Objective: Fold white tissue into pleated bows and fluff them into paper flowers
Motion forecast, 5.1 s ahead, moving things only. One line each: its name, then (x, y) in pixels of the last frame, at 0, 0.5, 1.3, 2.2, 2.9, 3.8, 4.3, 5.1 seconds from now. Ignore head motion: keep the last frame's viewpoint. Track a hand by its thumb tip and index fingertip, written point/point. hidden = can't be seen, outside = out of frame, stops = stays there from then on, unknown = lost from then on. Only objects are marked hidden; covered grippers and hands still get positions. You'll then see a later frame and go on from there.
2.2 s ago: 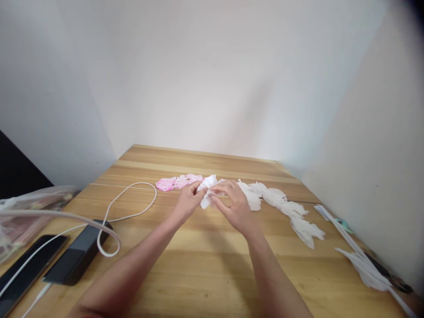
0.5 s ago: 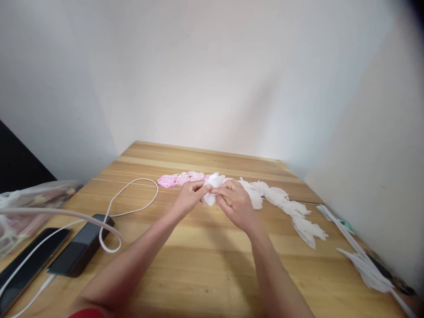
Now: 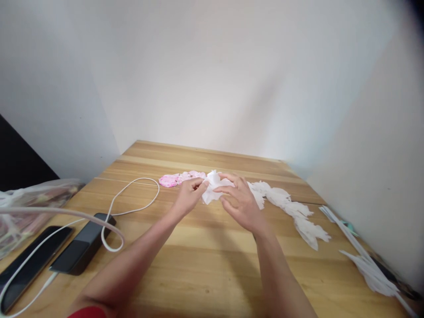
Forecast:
white pleated tissue bow: (214, 185) (212, 185) (216, 183) (216, 185) (218, 186) (212, 178) (201, 201) (210, 177)
left hand: (210, 182)/(201, 193) (209, 181)/(200, 193) (208, 179)/(213, 179) (213, 186)/(215, 191) (209, 183)/(207, 192) (205, 178)/(205, 190) (197, 201)/(197, 206) (202, 174)/(202, 186)
right hand: (224, 196)/(213, 192) (222, 195)/(213, 199) (233, 185)/(230, 180) (226, 187)/(222, 173) (232, 182)/(232, 169) (216, 191)/(218, 184) (207, 206)/(208, 211) (216, 181)/(218, 189)

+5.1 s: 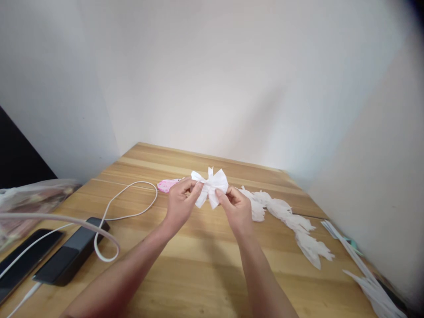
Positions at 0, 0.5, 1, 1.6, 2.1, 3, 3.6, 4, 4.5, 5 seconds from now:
white pleated tissue bow: (210, 186) (214, 191) (215, 197) (212, 193) (216, 187) (212, 188) (216, 189) stops
left hand: (202, 183)/(201, 195) (215, 199)/(211, 198) (206, 189)/(200, 202) (201, 184)/(193, 199) (216, 198)/(212, 187) (205, 185)/(203, 197) (209, 191)/(210, 200) (212, 198)/(216, 195) (211, 195)/(210, 199) (213, 194)/(213, 196)
right hand: (216, 191)/(218, 200) (220, 193)/(219, 197) (226, 188)/(224, 200) (226, 190)/(220, 194) (221, 193)/(221, 192) (219, 194)/(219, 185) (227, 193)/(227, 180) (221, 197)/(217, 191) (220, 194)/(219, 190) (224, 193)/(216, 198)

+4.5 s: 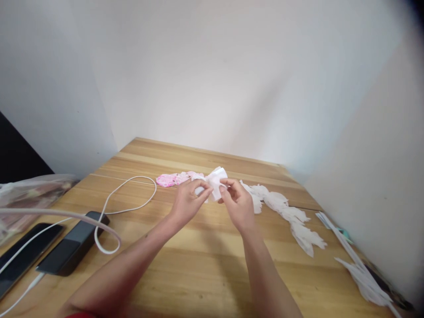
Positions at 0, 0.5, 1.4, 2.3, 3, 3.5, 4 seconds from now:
right hand: (219, 187)/(218, 183) (223, 186)/(215, 191) (216, 191)/(210, 190) (219, 191)/(211, 186) (219, 191)/(212, 187) (220, 191)/(213, 192) (219, 190)/(214, 192)

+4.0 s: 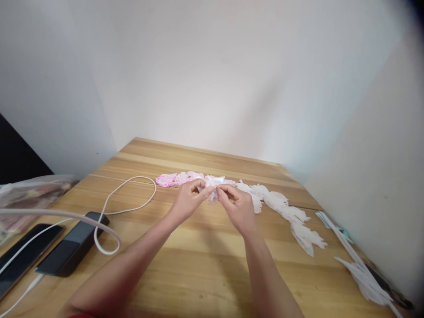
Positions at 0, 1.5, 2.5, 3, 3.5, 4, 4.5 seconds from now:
left hand: (212, 187)/(206, 196) (211, 186)/(208, 196) (201, 175)/(206, 185) (211, 185)/(211, 192) (204, 179)/(200, 193) (205, 183)/(196, 197) (208, 187)/(200, 199)
right hand: (219, 190)/(213, 192) (227, 181)/(222, 189) (220, 186)/(220, 192) (223, 183)/(222, 190) (215, 189)/(219, 195) (216, 189)/(223, 199) (216, 189)/(220, 192)

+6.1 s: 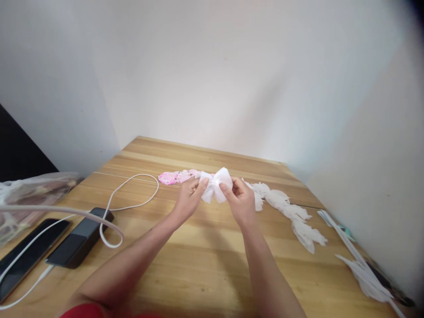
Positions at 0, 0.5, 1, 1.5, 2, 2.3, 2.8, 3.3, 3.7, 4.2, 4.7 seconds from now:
left hand: (208, 179)/(202, 194) (214, 186)/(212, 190) (211, 183)/(208, 192) (207, 178)/(203, 193) (210, 181)/(213, 187) (211, 186)/(214, 186) (211, 185)/(214, 184) (210, 184)/(211, 172) (205, 176)/(206, 170) (205, 176)/(202, 164) (205, 176)/(200, 161)
right hand: (221, 183)/(220, 183) (224, 182)/(224, 176) (224, 182)/(227, 169) (223, 183)/(228, 166) (223, 185)/(217, 179) (219, 187)/(215, 179) (223, 185)/(229, 165) (228, 181)/(239, 164) (233, 184)/(224, 186) (221, 187)/(214, 180) (219, 189)/(213, 184)

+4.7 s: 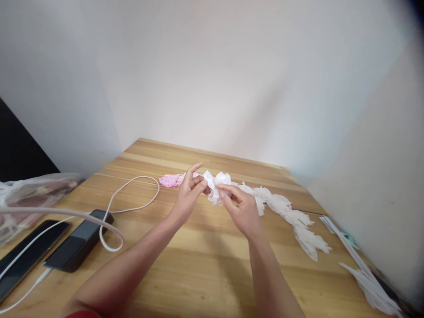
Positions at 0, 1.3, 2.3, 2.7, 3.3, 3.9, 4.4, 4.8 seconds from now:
white pleated tissue bow: (216, 186) (219, 184) (218, 184) (222, 187) (218, 186) (219, 190) (221, 191) (221, 195)
left hand: (207, 180)/(202, 165) (207, 185)/(206, 171) (213, 187)/(213, 191) (213, 189)/(213, 192) (211, 186)/(211, 192) (211, 186)/(211, 196) (214, 186)/(212, 194) (215, 190)/(210, 201)
right hand: (221, 193)/(215, 188) (227, 188)/(222, 188) (221, 190)/(218, 185) (228, 185)/(225, 191) (219, 190)/(218, 188) (226, 185)/(223, 191) (229, 184)/(226, 194) (227, 185)/(226, 196)

